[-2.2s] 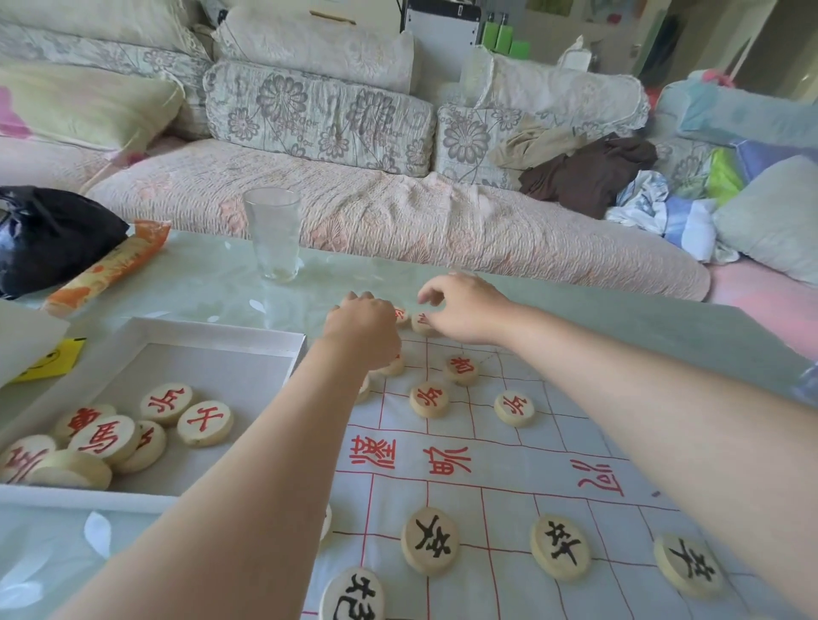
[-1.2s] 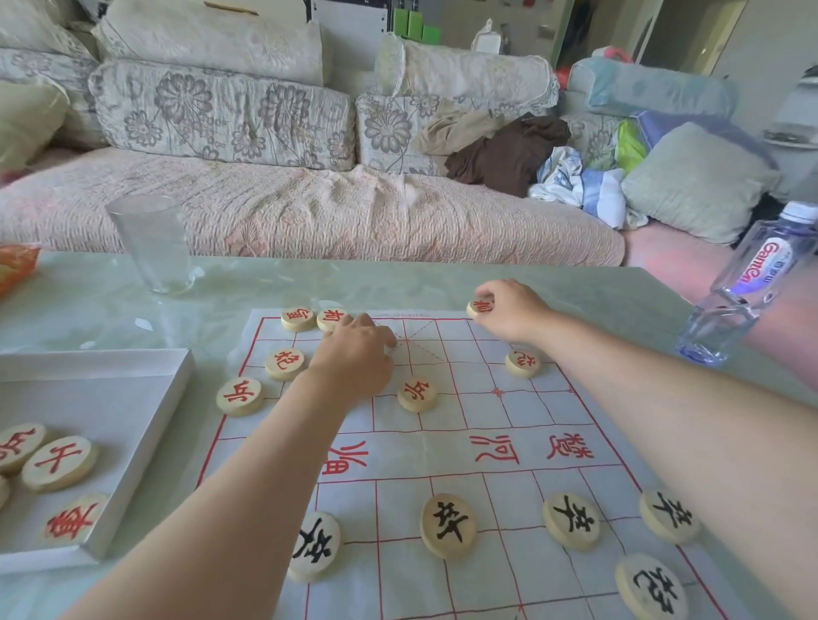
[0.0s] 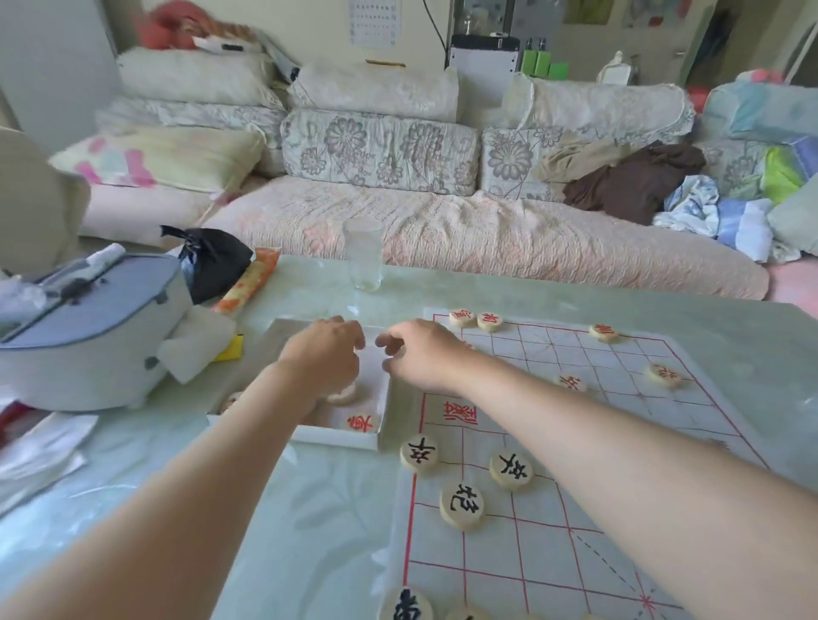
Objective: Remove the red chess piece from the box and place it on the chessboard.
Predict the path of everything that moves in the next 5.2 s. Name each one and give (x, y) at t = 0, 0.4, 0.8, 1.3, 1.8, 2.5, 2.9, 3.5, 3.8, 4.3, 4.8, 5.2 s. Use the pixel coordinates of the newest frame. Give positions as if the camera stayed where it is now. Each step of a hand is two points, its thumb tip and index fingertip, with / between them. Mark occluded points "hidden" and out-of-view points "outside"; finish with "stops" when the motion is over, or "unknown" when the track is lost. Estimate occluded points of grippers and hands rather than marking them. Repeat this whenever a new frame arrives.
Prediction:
red advisor chess piece: (340, 392) (334, 387) (301, 344) (281, 332) (338, 323) (597, 393) (608, 416) (612, 414) (612, 414) (593, 330) (575, 327) (575, 329)
red soldier chess piece: (308, 375) (308, 375) (308, 375) (309, 377) (450, 383) (674, 393) (651, 384) (646, 387) (643, 388) stops
left hand: (346, 351)/(364, 344) (302, 364)/(322, 349) (291, 347)/(299, 322) (287, 337)/(285, 317) (353, 333)/(340, 306) (611, 411)/(603, 378) (620, 437)/(622, 395) (593, 417)/(608, 394) (579, 392)/(576, 372) (552, 362)/(541, 342) (542, 362)/(530, 345) (489, 339)/(484, 326)
right hand: (387, 360)/(377, 341) (322, 393)/(331, 374) (301, 361)/(299, 324) (308, 376)/(300, 353) (378, 359)/(386, 328) (664, 407)/(664, 379) (647, 388)/(647, 366) (623, 419)/(613, 408) (612, 424)/(603, 400) (586, 335)/(589, 317) (574, 331)/(571, 311) (500, 328)/(492, 319)

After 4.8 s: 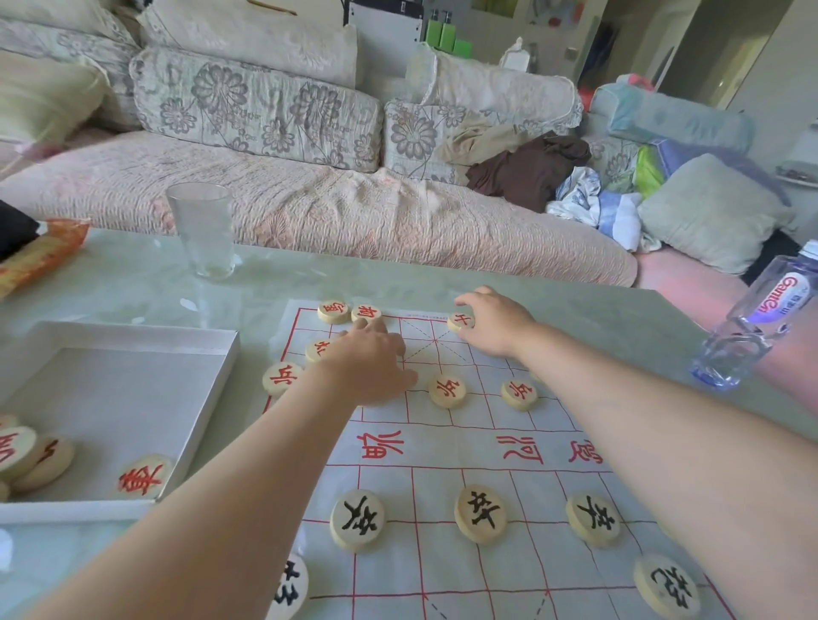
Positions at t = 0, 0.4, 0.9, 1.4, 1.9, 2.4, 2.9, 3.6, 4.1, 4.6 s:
red chariot chess piece: (143, 478) (143, 478) (143, 478) (132, 475) (116, 449) (167, 386) (358, 347) (337, 305) (302, 304) (302, 308)
red horse chess piece: (10, 450) (10, 450) (10, 450) (10, 450) (28, 451) (187, 420) (317, 394) (326, 416) stops
left hand: (417, 366)/(407, 345) (351, 342)/(349, 325) (90, 395)/(122, 385) outside/(10, 410) (24, 432)/(48, 424) (77, 400)/(68, 400) (321, 403)/(328, 386) (301, 377)/(293, 343) (293, 377)/(277, 365) (295, 376)/(294, 344)
right hand: (458, 326)/(457, 302) (365, 328)/(358, 316) (142, 453)/(129, 419) (110, 486)/(108, 456) (102, 435)/(124, 391) (132, 408)/(165, 367) (341, 365)/(345, 329) (325, 323)/(333, 296) (294, 311)/(298, 289) (304, 349)/(297, 342)

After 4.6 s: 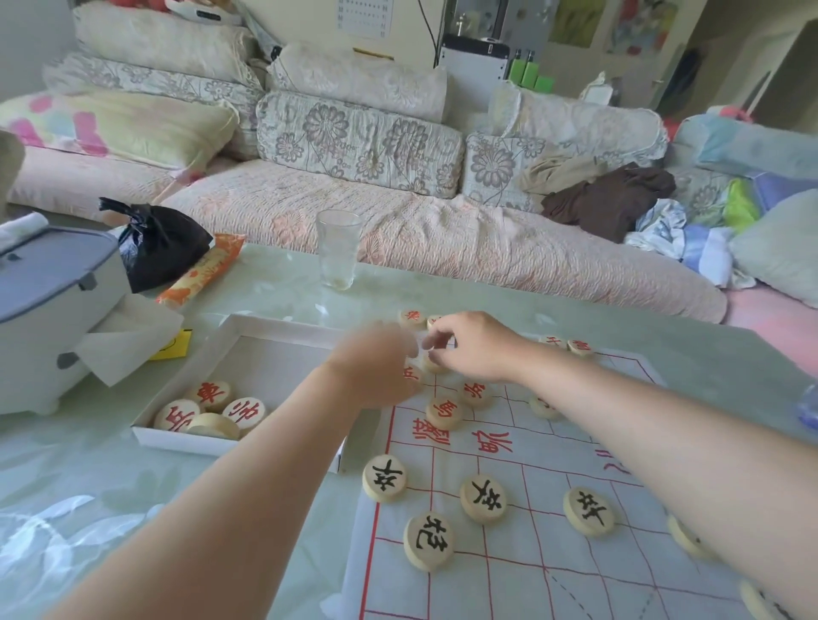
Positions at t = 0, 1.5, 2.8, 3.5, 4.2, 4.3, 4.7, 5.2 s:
red horse chess piece: (444, 412) (610, 349) stops
red general chess piece: (243, 414) (243, 414) (243, 414) (334, 382) (585, 442) stops
red advisor chess piece: (213, 427) (213, 427) (213, 427) (285, 363) (522, 441) (525, 440) (519, 442) (524, 422)
left hand: (425, 374)/(420, 348) (540, 366)/(535, 360) (214, 392)/(226, 387) (284, 354)/(290, 360) (532, 440)/(531, 434) (529, 447)/(536, 432) (527, 454)/(538, 413) (541, 434)/(539, 404)
right hand: (430, 353)/(422, 347) (608, 355)/(611, 352) (259, 417)/(245, 377) (320, 401)/(328, 366) (568, 458)/(566, 420) (571, 457)/(569, 419) (573, 468)/(564, 423) (573, 457)/(574, 428)

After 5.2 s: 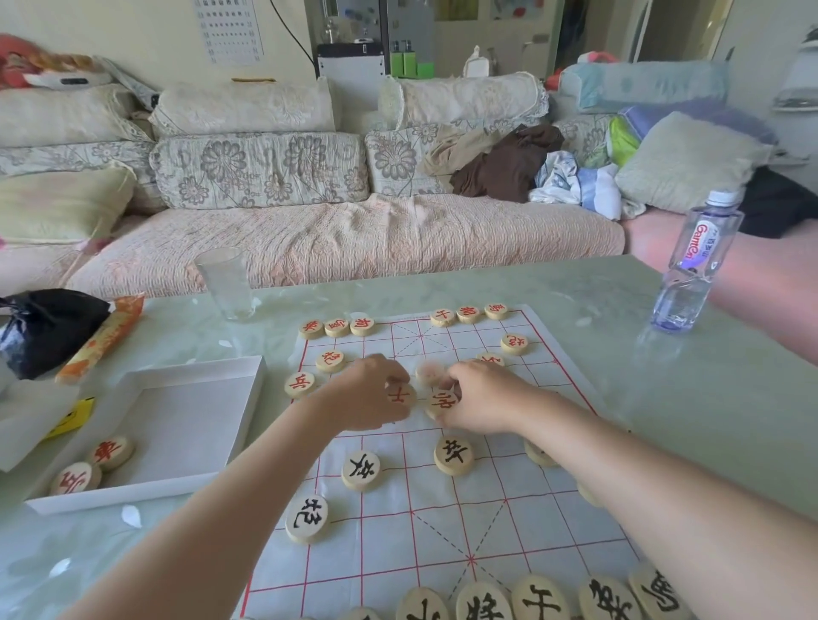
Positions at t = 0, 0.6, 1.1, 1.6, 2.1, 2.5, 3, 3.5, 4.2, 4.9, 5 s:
red general chess piece: (442, 401) (428, 315) (418, 316) stops
red advisor chess piece: (399, 395) (395, 317) (391, 321) stops
red soldier chess piece: (75, 481) (75, 481) (75, 481) (75, 481) (75, 481) (79, 472) (180, 420) (274, 372) (501, 386) (529, 368) (541, 359)
red chariot chess piece: (111, 451) (111, 451) (111, 451) (111, 451) (111, 451) (140, 441) (175, 429) (320, 374) (569, 355) (560, 337) (565, 330)
left hand: (408, 402)/(410, 376) (399, 316)/(393, 307) (399, 321)/(393, 305) (312, 322)/(312, 308) (71, 413)/(98, 404) (61, 467)/(82, 450) (109, 467)/(108, 451) (275, 377)/(283, 363) (516, 389)/(514, 372) (540, 375)/(533, 352) (554, 364)/(543, 348)
right hand: (432, 413)/(440, 389) (422, 318)/(424, 303) (415, 319)/(416, 308) (343, 325)/(337, 314) (165, 420)/(136, 405) (109, 455)/(116, 445) (153, 441)/(156, 414) (295, 384)/(312, 374) (561, 367)/(558, 348) (552, 341)/(553, 334) (558, 337)/(571, 338)

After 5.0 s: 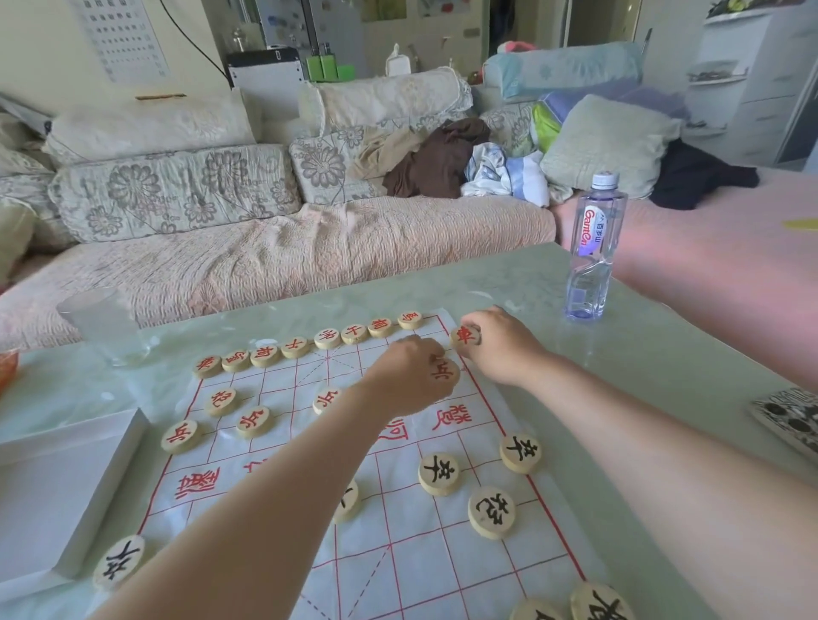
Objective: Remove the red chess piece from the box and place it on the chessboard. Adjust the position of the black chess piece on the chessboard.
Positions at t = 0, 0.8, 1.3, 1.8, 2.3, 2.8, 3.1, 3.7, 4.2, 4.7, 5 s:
red soldier chess piece: (442, 371) (462, 369) stops
red chariot chess piece: (464, 336) (444, 313) (438, 313) stops
left hand: (450, 377)/(442, 359) (411, 327)/(416, 315) (416, 330)/(416, 313) (368, 353)/(369, 350) (181, 552)/(189, 556) outside outside outside outside outside outside
right hand: (458, 345)/(468, 345) (439, 319)/(443, 309) (431, 318)/(437, 299) (387, 352)/(385, 341) (213, 563)/(199, 557) outside outside outside outside outside outside

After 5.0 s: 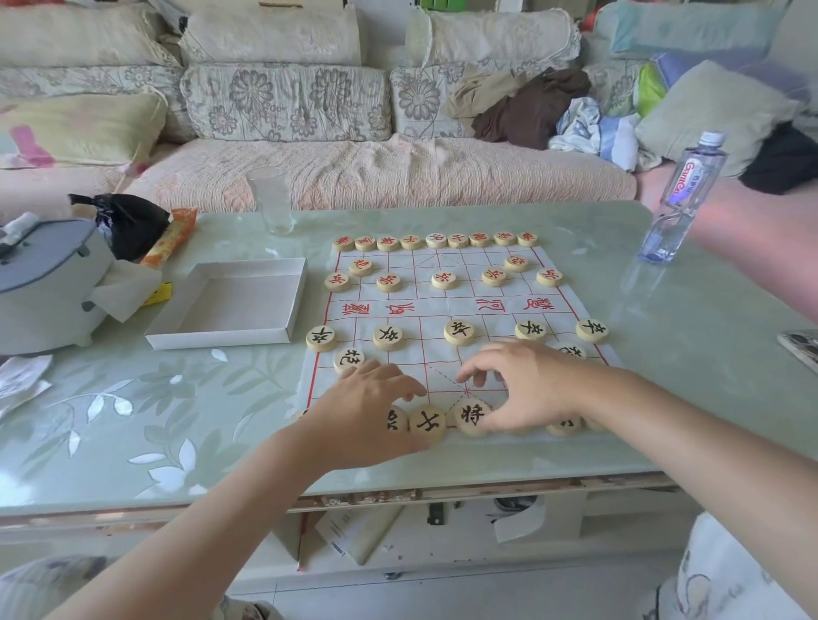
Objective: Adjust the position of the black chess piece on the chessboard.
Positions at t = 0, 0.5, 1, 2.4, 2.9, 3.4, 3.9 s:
left hand: (430, 436)/(427, 391) (445, 431)/(438, 402) (473, 429)/(474, 385) (533, 430)/(529, 394) (573, 429)/(560, 382) (591, 429)/(576, 382) (620, 421)/(605, 392)
right hand: (470, 421)/(454, 378) (465, 429)/(450, 397) (515, 428)/(496, 382) (553, 426)/(537, 382) (603, 420)/(588, 374) (600, 427)/(576, 364) (646, 424)/(616, 385)

